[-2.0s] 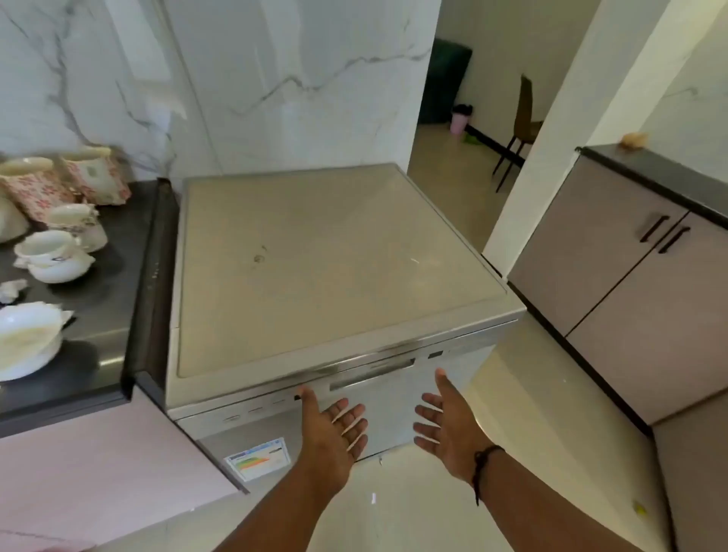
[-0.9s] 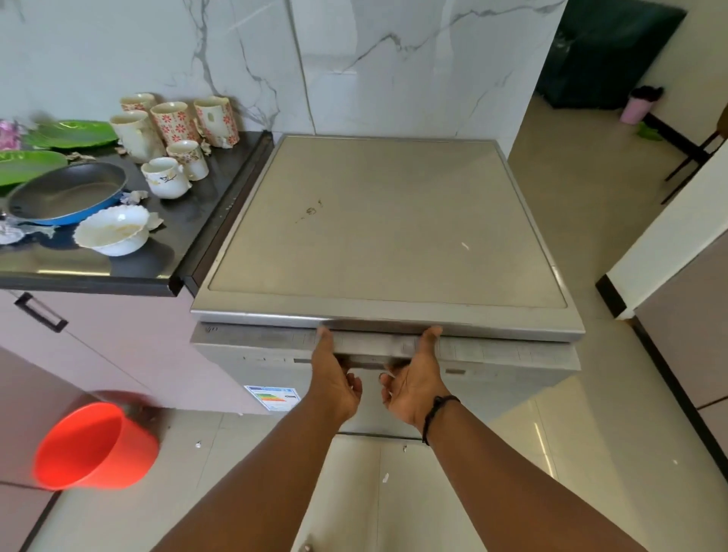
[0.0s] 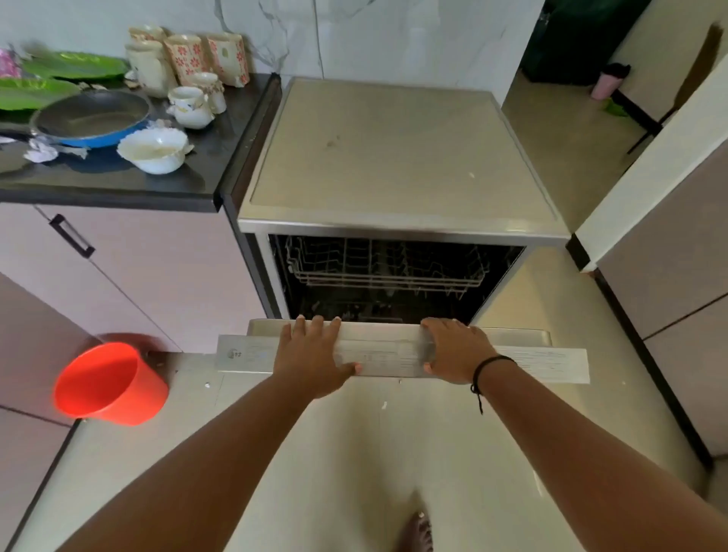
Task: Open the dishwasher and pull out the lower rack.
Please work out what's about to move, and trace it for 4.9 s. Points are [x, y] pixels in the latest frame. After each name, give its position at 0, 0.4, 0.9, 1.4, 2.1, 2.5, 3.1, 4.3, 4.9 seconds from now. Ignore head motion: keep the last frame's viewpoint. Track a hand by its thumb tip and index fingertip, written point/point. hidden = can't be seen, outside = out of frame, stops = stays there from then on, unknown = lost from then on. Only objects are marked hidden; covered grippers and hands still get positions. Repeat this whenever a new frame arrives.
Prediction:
steel dishwasher door: [392, 347] [382, 434] [377, 447] [377, 438] [374, 444] stops
lower wire dish rack: hidden [376, 312] [376, 312] [376, 312] [376, 312] [376, 312] [374, 310] [375, 394] [375, 419]
left hand: [361, 362]/[338, 313] [330, 537]/[325, 484] outside outside [360, 420]/[346, 390] [353, 358]/[342, 330] [357, 356]/[344, 324] [337, 546]/[326, 505] outside/[332, 519]
right hand: [423, 362]/[422, 319] outside/[415, 475] outside outside [404, 431]/[405, 404] [411, 355]/[417, 329] [419, 347]/[410, 327] [423, 515]/[416, 494] outside/[420, 517]

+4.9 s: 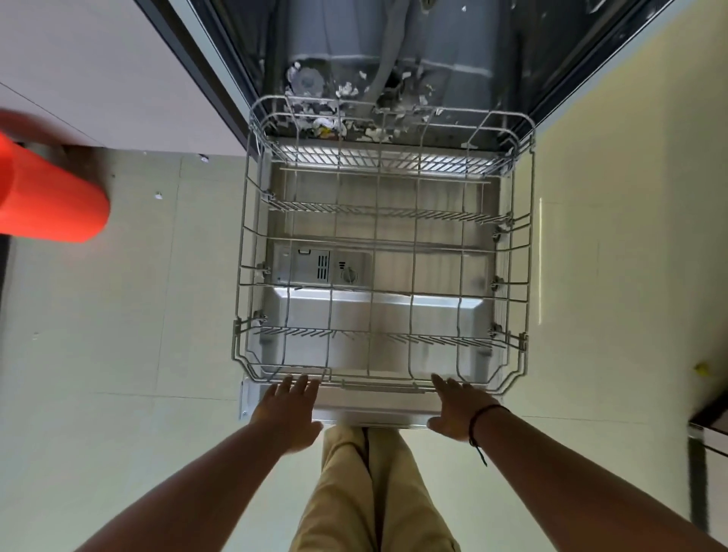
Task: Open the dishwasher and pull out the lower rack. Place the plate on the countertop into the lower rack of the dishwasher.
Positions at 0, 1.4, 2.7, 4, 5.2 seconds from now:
left hand: [323, 417]/[316, 369] outside unknown
right hand: [427, 417]/[434, 369] outside unknown

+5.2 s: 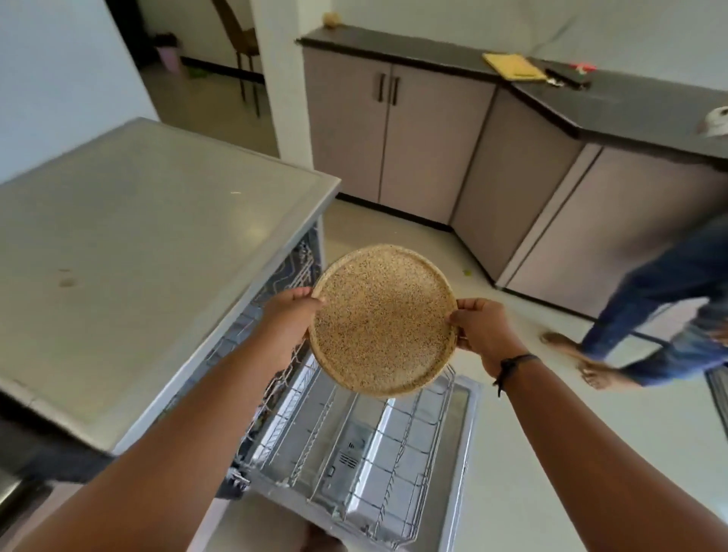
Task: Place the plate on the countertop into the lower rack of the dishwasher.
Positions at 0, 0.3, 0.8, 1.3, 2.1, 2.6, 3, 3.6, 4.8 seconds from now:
tan speckled plate: [383, 320] [411, 272] [426, 317] [426, 336] [423, 344] stops
left hand: [324, 299]/[324, 295] [359, 268]/[357, 262] [391, 310]/[391, 306] [396, 328]/[394, 325] [401, 340]/[395, 333] [378, 383]/[367, 354] [329, 380]/[318, 343] unknown
right hand: [449, 322]/[444, 315] [467, 282]/[471, 283] [468, 330]/[473, 334] [461, 351]/[463, 352] [454, 359]/[453, 353] [415, 386]/[429, 356] [329, 364]/[347, 312] outside unknown

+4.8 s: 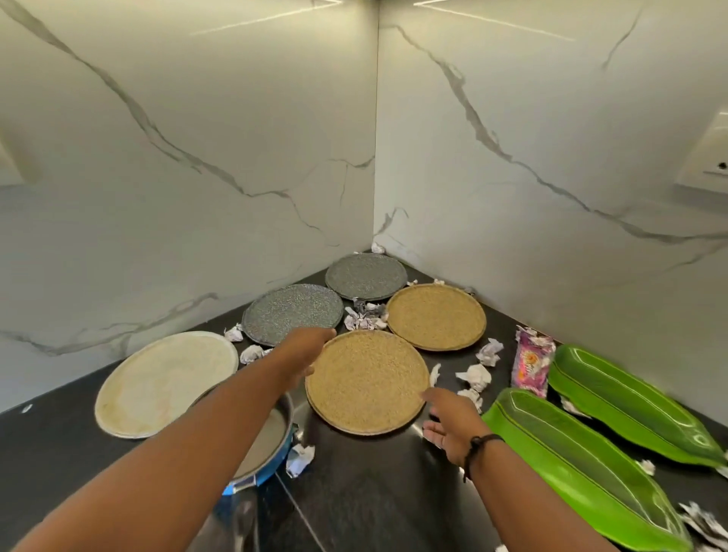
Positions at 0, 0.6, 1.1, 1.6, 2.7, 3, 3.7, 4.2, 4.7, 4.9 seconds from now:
tan speckled plate: [366, 381] [370, 379] [418, 372] outside hidden hidden hidden hidden hidden hidden
left hand: [337, 334]/[335, 339] [338, 346]/[316, 345] [368, 316]/[371, 327] outside unknown
right hand: [419, 393]/[424, 395] [417, 401]/[416, 389] [481, 416]/[483, 401] outside unknown

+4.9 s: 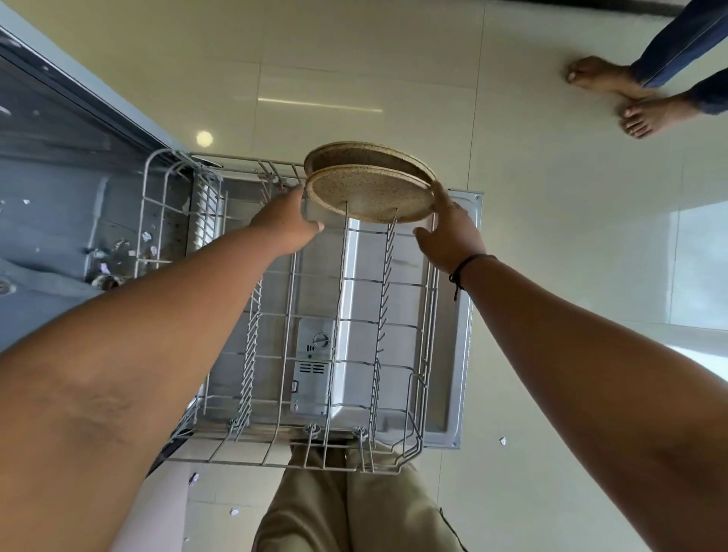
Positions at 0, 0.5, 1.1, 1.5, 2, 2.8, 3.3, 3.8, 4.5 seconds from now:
tan speckled plate: [371, 193] [379, 213] stops
left hand: [325, 221]/[305, 182] [274, 452]/[230, 380] unknown
right hand: [419, 229]/[434, 180] [344, 396]/[357, 329] outside unknown

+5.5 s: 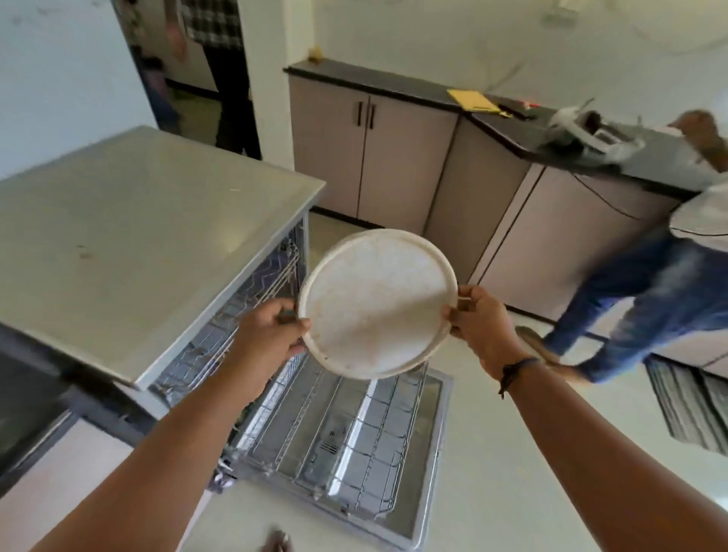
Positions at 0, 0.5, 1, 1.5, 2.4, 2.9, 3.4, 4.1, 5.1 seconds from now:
stained cream plate: [378, 303] [408, 300] [408, 317] [399, 339] [396, 349] [396, 349] hidden hidden hidden
left hand: [308, 325]/[307, 313] [354, 294]/[357, 288] [374, 307]/[374, 304] [371, 329]/[369, 325] [360, 379]/[353, 359] [292, 423]/[278, 399] unknown
right hand: [442, 312]/[444, 297] [461, 322]/[458, 321] [446, 329]/[444, 334] [429, 351]/[429, 357] [411, 398]/[413, 385] [345, 413]/[349, 377] outside unknown

